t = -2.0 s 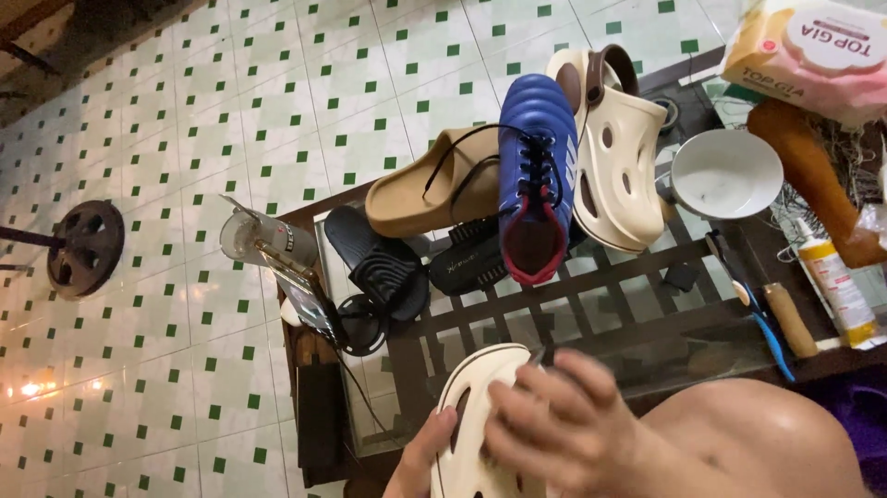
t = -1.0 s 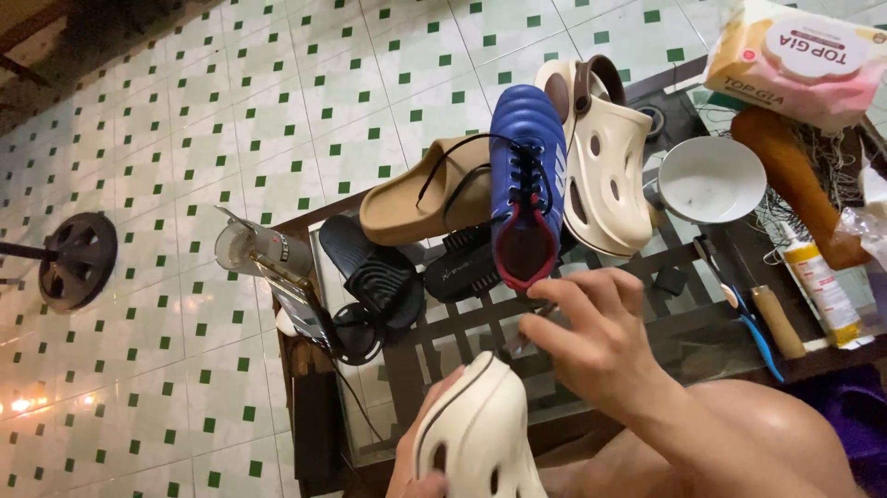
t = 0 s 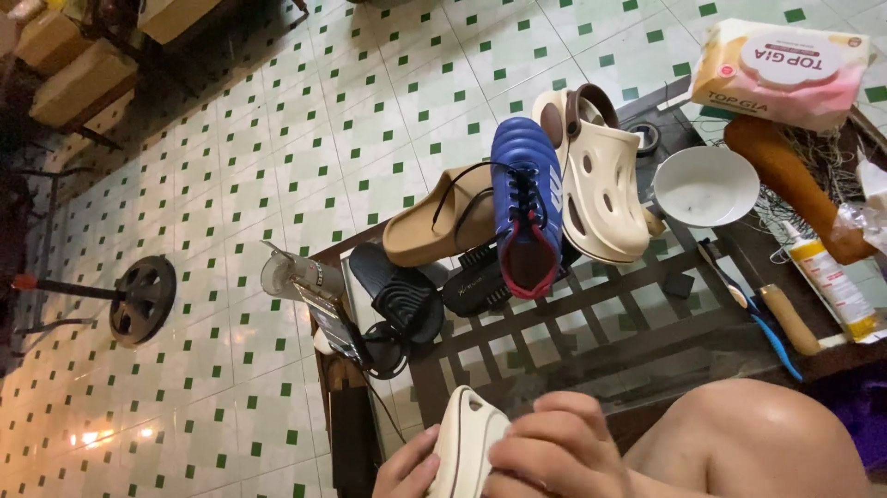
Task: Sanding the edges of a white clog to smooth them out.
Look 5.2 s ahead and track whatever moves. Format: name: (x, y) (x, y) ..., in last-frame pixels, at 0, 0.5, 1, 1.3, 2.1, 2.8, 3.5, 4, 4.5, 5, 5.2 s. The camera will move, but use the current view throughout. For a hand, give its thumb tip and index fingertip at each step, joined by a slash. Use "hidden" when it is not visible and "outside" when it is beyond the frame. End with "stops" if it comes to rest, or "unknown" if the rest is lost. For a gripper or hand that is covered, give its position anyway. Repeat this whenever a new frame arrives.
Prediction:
cream-white clog with brown strap: (467, 445) (444, 457) (440, 458) (449, 453) (482, 452) (483, 445) (497, 452) (472, 458) (492, 442) (492, 447) (481, 454)
small dark and blue sandpaper piece: (489, 408) (470, 466) (468, 432) (474, 434) (492, 441) (514, 476) (496, 392) (485, 402) (505, 474) (502, 414) (484, 443)
left hand: (439, 470)/(438, 436) (403, 463)/(420, 436) (380, 466)/(395, 440) (412, 461)/(422, 434) (463, 492)/(456, 444) (471, 475)/(459, 446) (469, 497)/(459, 453) outside/(418, 456) (431, 468)/(436, 439) (426, 467)/(442, 440) (429, 465)/(442, 444)
right hand: (501, 477)/(498, 472) (471, 440)/(478, 433) (481, 427)/(476, 418) (451, 497)/(453, 465) (528, 440)/(502, 426) (493, 471)/(495, 472) (524, 376)/(505, 389) (512, 375)/(484, 394) (515, 457)/(508, 442) (516, 379)/(507, 401) (484, 417)/(494, 421)

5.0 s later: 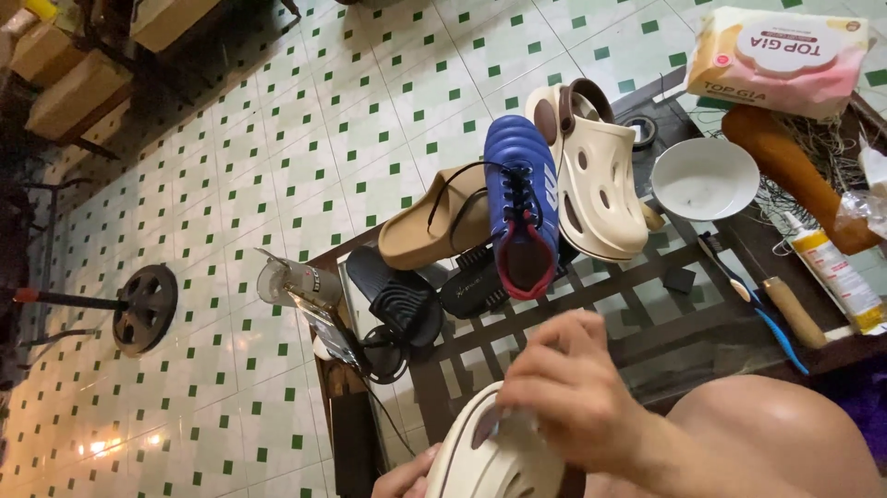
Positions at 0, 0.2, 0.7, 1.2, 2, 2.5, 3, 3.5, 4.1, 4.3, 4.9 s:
cream-white clog with brown strap: (492, 450) (482, 457) (499, 452) (500, 445) (482, 432) (486, 427) (492, 427) (495, 427) (490, 462) (510, 443) (498, 445)
small dark and blue sandpaper piece: (496, 422) (478, 454) (488, 391) (500, 371) (537, 463) (546, 452) (554, 449) (557, 446) outside (537, 455) (504, 466)
left hand: (426, 472)/(442, 444) (429, 470)/(442, 448) (417, 474)/(435, 449) (409, 476)/(425, 448) (325, 370)/(328, 347) (315, 414)/(294, 370) (329, 395)/(320, 368) (305, 397)/(316, 361) (433, 469)/(449, 437) (438, 455)/(452, 419) (532, 488)/(455, 442)
right hand: (510, 386)/(502, 409) (477, 427)/(488, 430) (495, 356)/(493, 379) (518, 360)/(509, 373) (558, 430)/(540, 460) (568, 423)/(545, 450) (572, 416)/(552, 445) (576, 416)/(553, 441) (561, 464)/outside (547, 448)/(540, 455) (533, 410)/(525, 426)

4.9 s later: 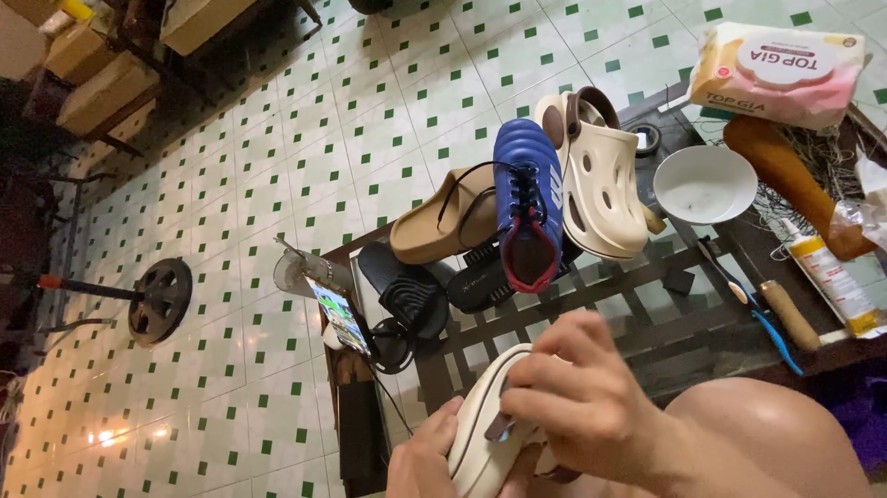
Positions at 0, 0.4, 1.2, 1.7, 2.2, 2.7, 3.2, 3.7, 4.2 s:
cream-white clog with brown strap: (496, 422) (497, 428) (486, 417) (472, 421) (475, 417) (478, 413) (484, 418) (503, 424) (499, 414)
small dark and blue sandpaper piece: (500, 427) (495, 425) (486, 443) (472, 432) (493, 397) (508, 387) (486, 411) (553, 338) (469, 428)
left hand: (527, 463)/(456, 417) (532, 459)/(448, 432) (508, 455)/(439, 426) (514, 444)/(429, 430) (502, 455)/(418, 427) (503, 455)/(413, 420) (509, 472)/(425, 413) (430, 456)/(432, 425) (471, 451)/(451, 411)
right hand: (528, 377)/(521, 394) (505, 370)/(510, 386) (510, 370)/(505, 388) (483, 401)/(487, 409) (510, 362)/(506, 378) (527, 356)/(517, 372) (504, 377)/(502, 382) (571, 341)/(569, 353) (528, 368)/(527, 382)

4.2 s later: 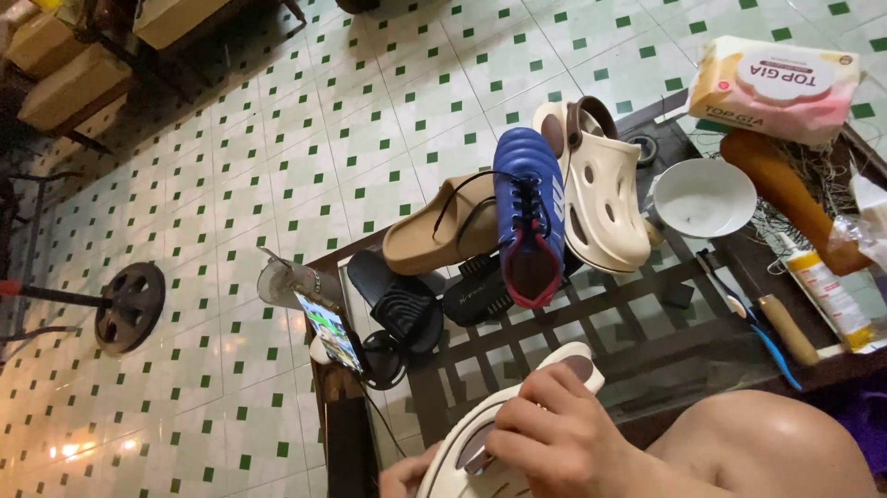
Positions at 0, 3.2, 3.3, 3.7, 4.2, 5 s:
small dark and blue sandpaper piece: (481, 461) (515, 438) (493, 480) (494, 490) (505, 458) (487, 478)
right hand: (544, 395)/(541, 409) (517, 405)/(540, 420) (494, 462)/(517, 461) (494, 467)/(520, 467) (509, 422)/(525, 430) (508, 437)/(512, 445)

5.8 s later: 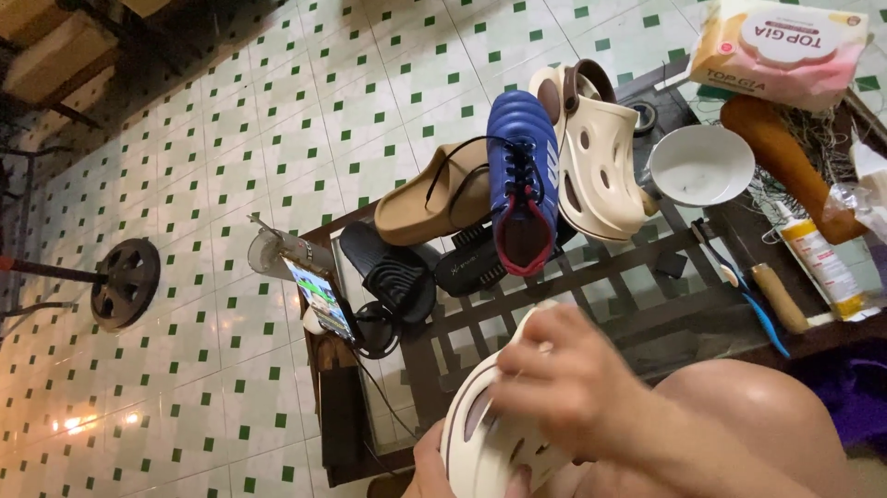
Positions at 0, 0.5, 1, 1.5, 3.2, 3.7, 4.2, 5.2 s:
small dark and blue sandpaper piece: (493, 419) (487, 446) (487, 408) (488, 377) hidden hidden hidden hidden
left hand: (538, 464)/(457, 415) (528, 468)/(452, 419) (552, 454)/(469, 401) (532, 470)/(458, 418) unknown
right hand: (502, 379)/(511, 386) (489, 389)/(499, 399) (463, 390)/(475, 401) (483, 349)/(493, 359) (554, 326)/(551, 335) (520, 374)/(524, 381) (491, 410)/(511, 418) (519, 384)/(538, 402)

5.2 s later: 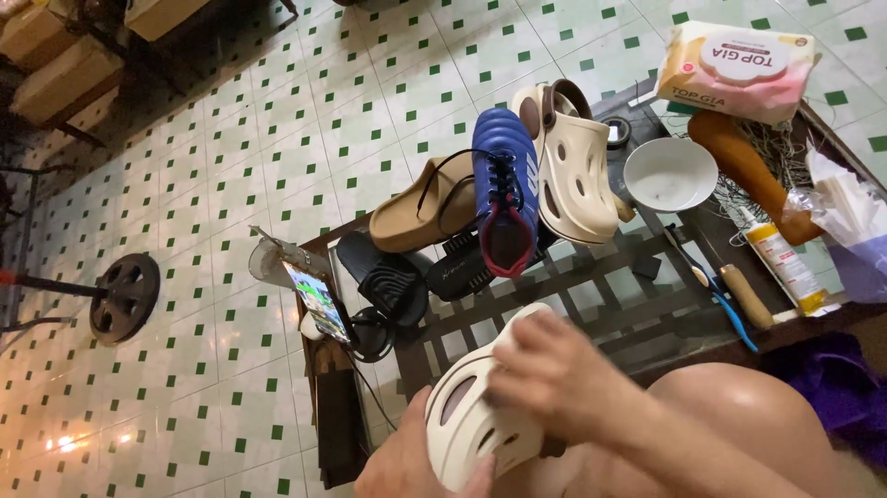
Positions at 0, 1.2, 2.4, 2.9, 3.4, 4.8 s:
cream-white clog with brown strap: (488, 408) (478, 399) (473, 399) (473, 405) (471, 400) (457, 388)
small dark and blue sandpaper piece: hidden (489, 386) (465, 374) (471, 383) (454, 406) hidden
left hand: (493, 452)/(445, 378) (489, 452)/(451, 385) (487, 442)/(421, 386) (480, 456)/(421, 391) (462, 435)/(425, 397) (439, 423)/(414, 398)
right hand: (496, 366)/(513, 382) (503, 359)/(512, 375) (473, 351)/(482, 360) (480, 360)/(483, 373) (473, 377)/(476, 388) (441, 401)/(463, 390)

